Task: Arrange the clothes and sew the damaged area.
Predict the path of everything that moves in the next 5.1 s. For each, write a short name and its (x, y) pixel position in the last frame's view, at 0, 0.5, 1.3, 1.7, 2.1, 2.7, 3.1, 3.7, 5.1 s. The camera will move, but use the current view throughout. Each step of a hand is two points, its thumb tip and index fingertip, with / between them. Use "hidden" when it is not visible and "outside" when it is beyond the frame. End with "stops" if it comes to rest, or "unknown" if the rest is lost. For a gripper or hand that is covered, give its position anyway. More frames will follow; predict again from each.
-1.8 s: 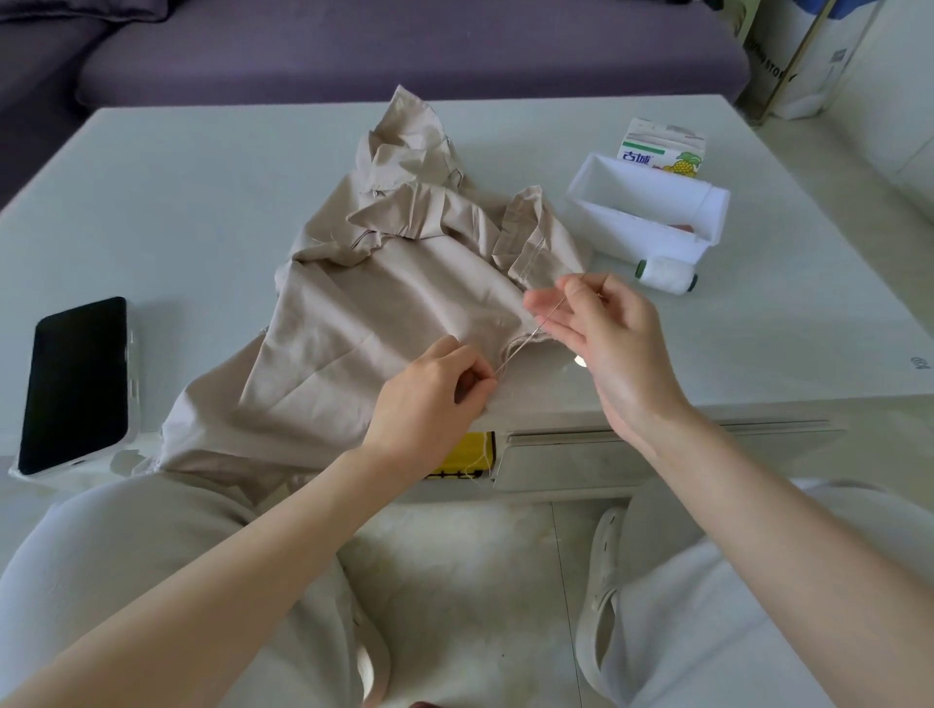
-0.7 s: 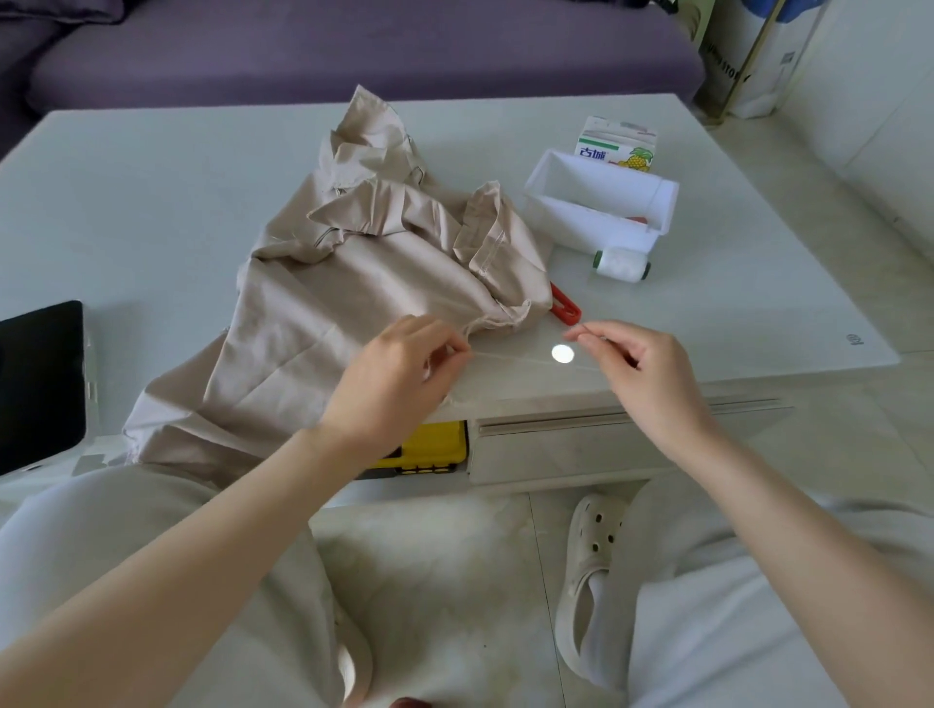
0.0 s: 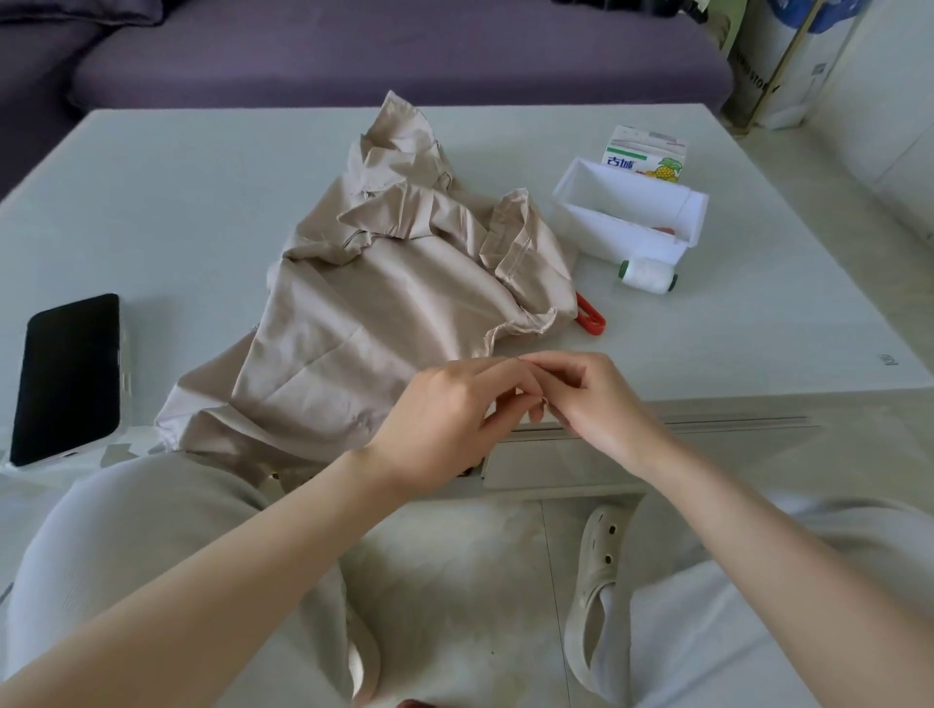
beige shirt: (382, 299) (375, 293) (377, 313) (377, 313) (377, 313) (377, 313) (382, 311) (363, 282) (351, 278)
sewing needle with white thread: (528, 365) (603, 324) (560, 349) (523, 350) (544, 347) (535, 376) (511, 335) (465, 330) (461, 331)
left hand: (529, 391)/(528, 398) (457, 326)/(460, 329) (565, 523)/(567, 530) (536, 469)/(548, 462) (485, 366)/(484, 369) (535, 467)/(541, 471) (447, 385)/(429, 363) (344, 336)/(341, 321) (416, 385)/(398, 376)
right hand: (522, 363)/(501, 376) (618, 317)/(600, 317) (555, 348)/(542, 377) (513, 355)/(503, 377) (536, 353)/(524, 370) (539, 366)/(526, 390) (517, 365)/(506, 337) (459, 331)/(459, 335) (448, 333)/(448, 334)

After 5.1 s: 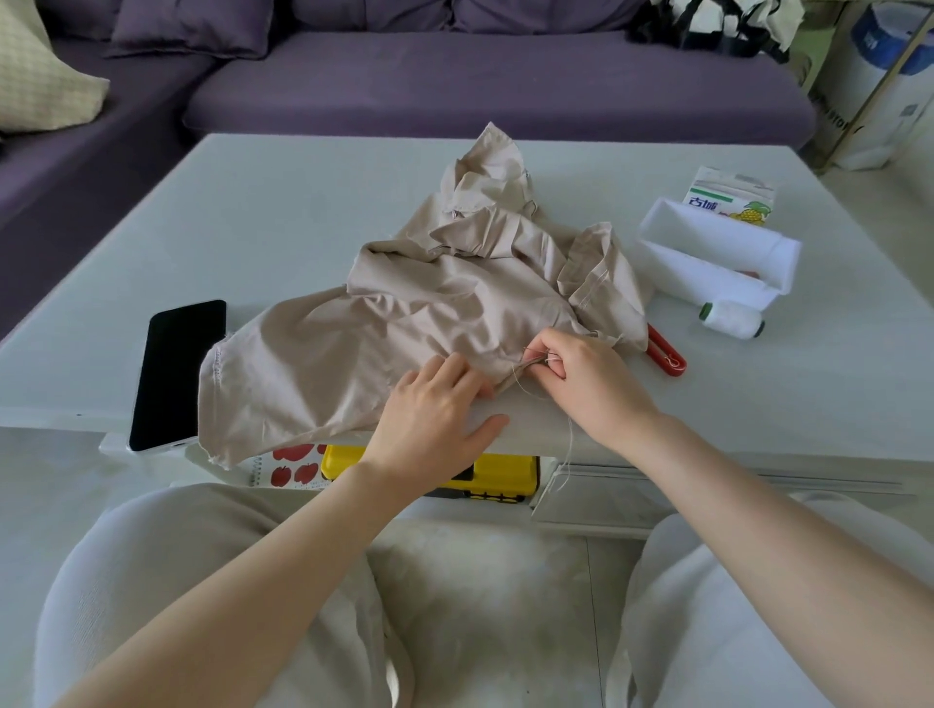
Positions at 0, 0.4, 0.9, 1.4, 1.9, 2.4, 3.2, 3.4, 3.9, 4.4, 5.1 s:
sewing needle with white thread: (541, 361) (543, 353) (556, 327) (527, 365) (528, 373) (527, 377) (524, 359) (526, 353) (518, 360) (516, 360) (500, 386)
left hand: (497, 409)/(477, 399) (483, 381)/(468, 387) (490, 386)/(481, 385) (491, 387)/(486, 390) (486, 386)/(485, 390) (491, 382)/(492, 385) (497, 360)/(492, 360) (498, 360)/(493, 358) (502, 359)/(499, 356) (501, 358)/(500, 356) (502, 355)/(507, 358)
right hand: (528, 361)/(528, 362) (527, 353)/(536, 357) (567, 322)/(535, 305) (530, 358)/(524, 362) (537, 362)/(528, 366) (537, 365)/(528, 369) (530, 339)/(518, 344) (532, 334)/(538, 325) (515, 348)/(521, 343) (518, 350)/(516, 340) (530, 374)/(509, 379)

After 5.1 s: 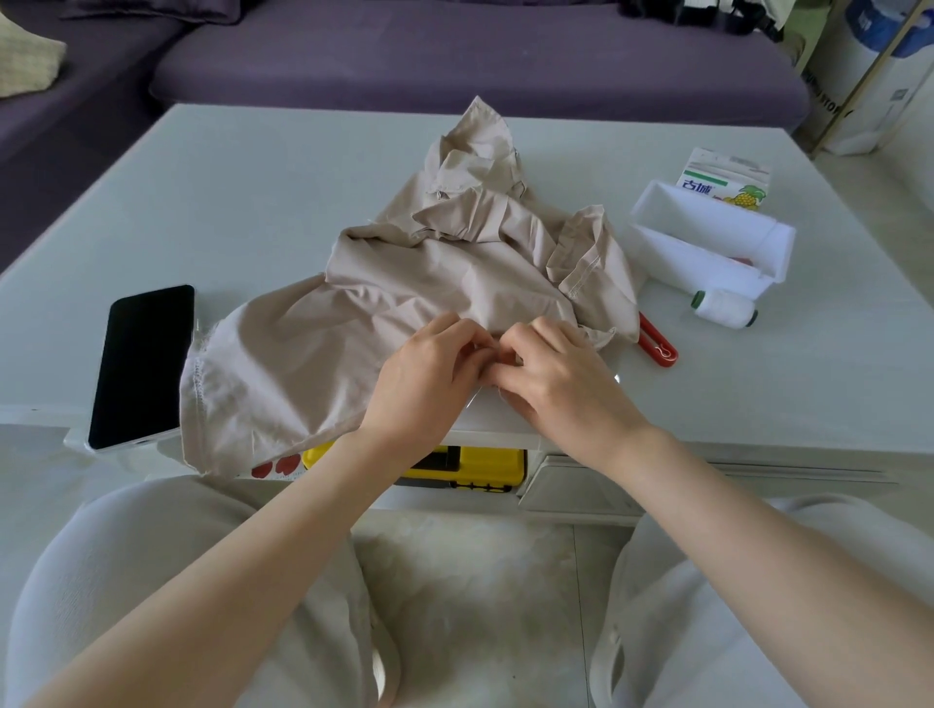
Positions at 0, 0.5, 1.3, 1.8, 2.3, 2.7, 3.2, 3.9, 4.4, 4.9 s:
sewing needle with white thread: (485, 378) (481, 393) (506, 391) (520, 370) (522, 359) (509, 368) (527, 354) (557, 361) (582, 347) (551, 396)
left hand: (487, 346)/(492, 349) (483, 349)/(489, 351) (490, 369)/(506, 357) (516, 370)/(529, 364) (511, 345)/(520, 353) (493, 329)/(502, 335) (533, 350)/(506, 358) (534, 376)/(546, 360) (535, 401)/(548, 405) (538, 382)/(543, 383)
right hand: (516, 366)/(495, 371) (497, 388)/(488, 388) (507, 394)/(497, 386) (518, 361)/(508, 356) (523, 357)/(509, 351) (544, 373)/(536, 379) (526, 348)/(511, 353) (584, 316)/(570, 327) (588, 346)/(575, 362) (559, 384)/(554, 401)

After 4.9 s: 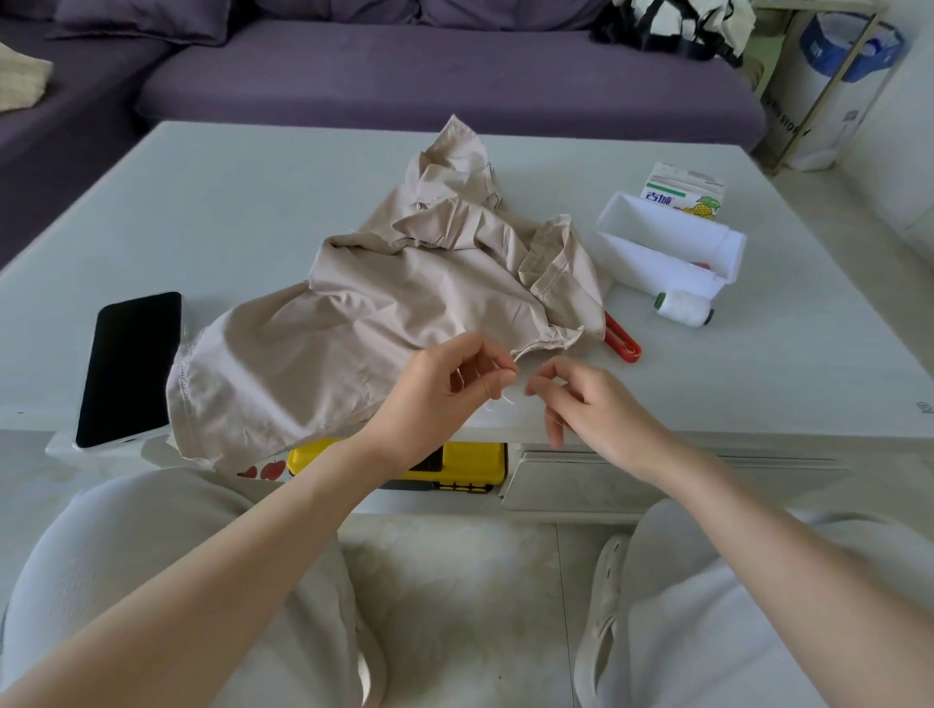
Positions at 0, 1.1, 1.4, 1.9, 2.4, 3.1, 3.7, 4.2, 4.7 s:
sewing needle with white thread: (522, 388) (529, 374) (542, 353) (537, 374) (559, 355) (581, 404) (637, 441) (569, 519) (647, 460)
left hand: (509, 374)/(513, 375) (531, 397)/(526, 406) (528, 395)/(526, 401) (534, 390)/(533, 398) (518, 379)/(515, 386) (529, 462)/(527, 466) (458, 471)/(454, 479) (557, 506)/(553, 507) (462, 418)/(459, 426)
right hand: (530, 378)/(526, 395) (528, 364)/(525, 390) (548, 344)/(539, 361) (538, 364)/(538, 388) (561, 358)/(557, 372) (585, 399)/(575, 422) (642, 430)/(632, 456) (566, 502)/(565, 532) (652, 436)/(639, 462)

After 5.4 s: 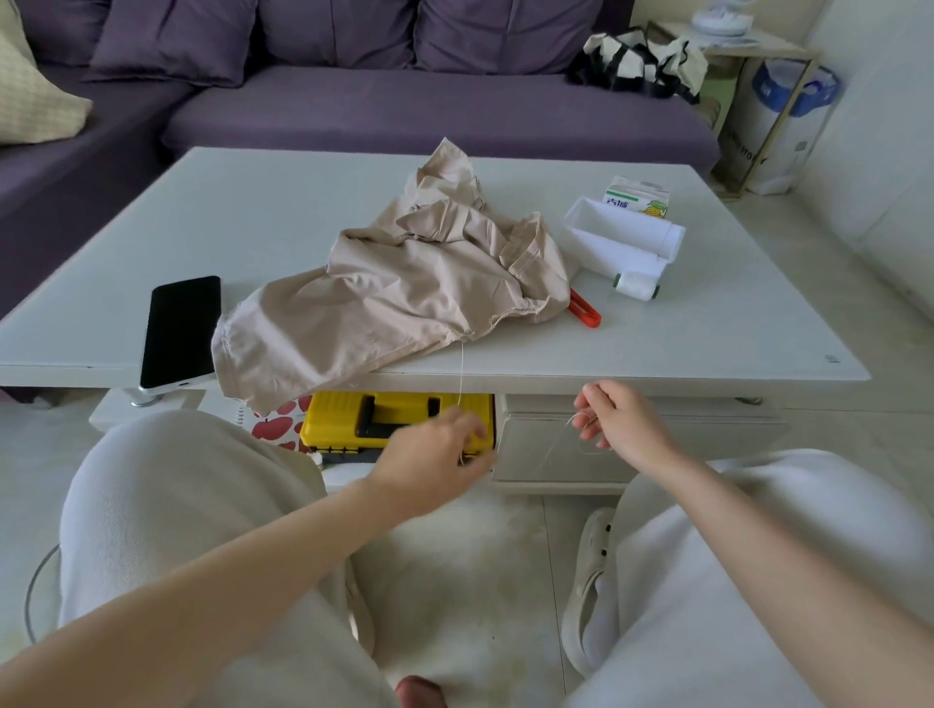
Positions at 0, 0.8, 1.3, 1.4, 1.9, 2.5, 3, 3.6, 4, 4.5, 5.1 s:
sewing needle with white thread: (579, 396) (563, 357) (508, 333) (500, 336) (499, 294) (512, 296) (475, 316) (473, 324) stops
left hand: (498, 447)/(487, 431) (469, 374)/(466, 384) (453, 355)/(436, 324) (459, 353)/(439, 323) (448, 332)/(445, 325) (454, 319)/(451, 329) (459, 312)/(452, 317) (453, 312)/(448, 314) (459, 318)/(458, 323) (462, 315)/(463, 317) (466, 311)/(472, 310)
right hand: (589, 386)/(580, 409) (576, 360)/(553, 361) (515, 342)/(498, 347) (504, 338)/(487, 342) (499, 287)/(485, 286) (517, 289)/(503, 292) (487, 318)/(483, 324) (480, 325)/(482, 332) (473, 324)/(479, 330) (473, 313)/(472, 325) (477, 321)/(470, 324)

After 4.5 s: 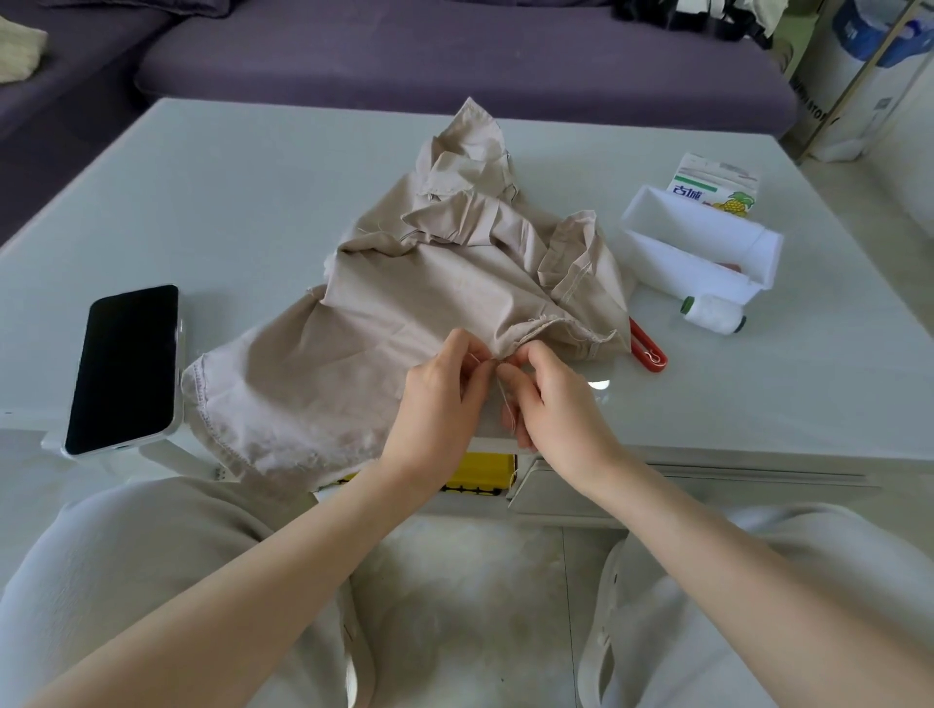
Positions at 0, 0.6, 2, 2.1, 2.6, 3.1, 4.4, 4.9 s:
sewing needle with white thread: (496, 369) (499, 373) (493, 356) (513, 347) (556, 327) (609, 343) (594, 331) (552, 330)
left hand: (486, 361)/(488, 364) (493, 358)/(501, 361) (501, 387)/(506, 390) (504, 390)/(506, 394) (513, 373)/(514, 340) (562, 419)/(555, 430) (566, 378)/(559, 414) (533, 348)/(530, 378)
right hand: (502, 361)/(499, 380) (505, 369)/(497, 374) (500, 361)/(501, 387) (503, 365)/(498, 383) (565, 299)/(552, 316) (621, 310)/(607, 322) (599, 333)/(597, 349) (548, 336)/(533, 355)

